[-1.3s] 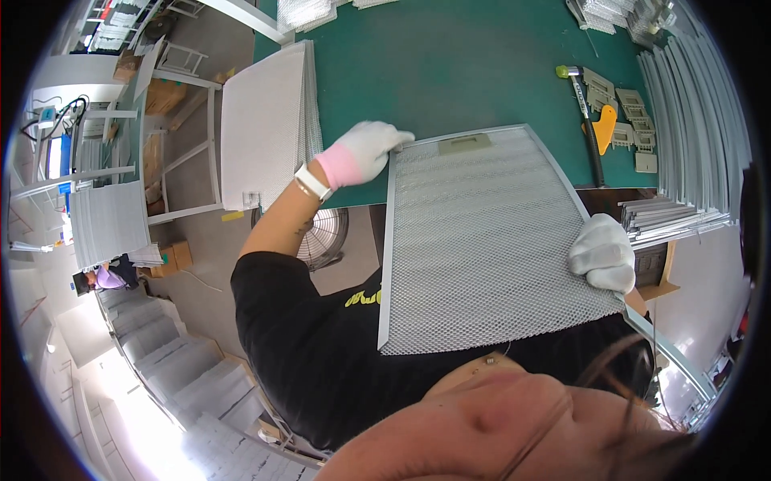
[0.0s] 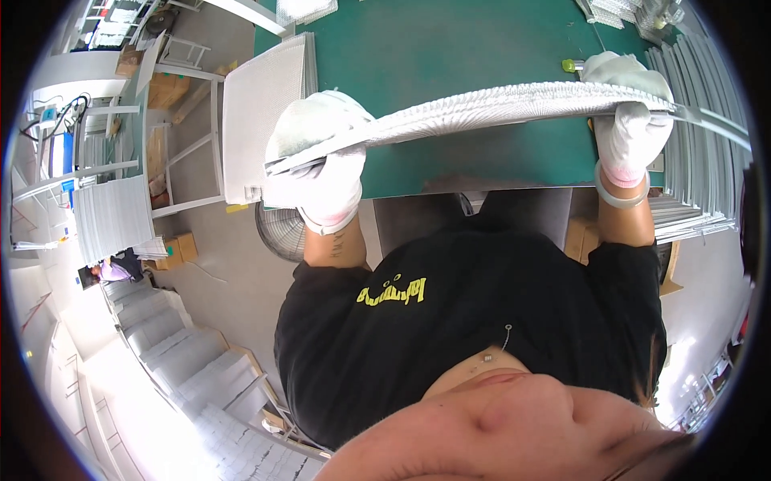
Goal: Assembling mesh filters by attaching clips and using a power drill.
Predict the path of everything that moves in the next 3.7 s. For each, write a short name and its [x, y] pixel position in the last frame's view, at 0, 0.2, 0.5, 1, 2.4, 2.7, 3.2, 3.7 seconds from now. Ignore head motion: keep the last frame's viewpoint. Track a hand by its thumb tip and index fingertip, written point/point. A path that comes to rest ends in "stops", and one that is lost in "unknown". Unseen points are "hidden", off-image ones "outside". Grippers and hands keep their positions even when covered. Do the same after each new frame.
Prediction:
aluminum-framed mesh filter: [476, 111] [480, 176] [489, 221] [486, 224] [480, 202] [473, 177] [451, 65] [445, 71]
left hand: [356, 133]/[336, 127] [367, 227]/[379, 209] [413, 183]/[427, 153] [408, 168]/[423, 144] [389, 133]/[390, 116] [394, 134]/[385, 115] [332, 53]/[311, 87] [325, 64]/[319, 63]
right hand: [630, 109]/[612, 76] [615, 183]/[613, 162] [593, 276]/[607, 250] [601, 283]/[614, 255] [615, 253]/[609, 233] [615, 215]/[615, 185] [605, 24]/[595, 9] [590, 31]/outside

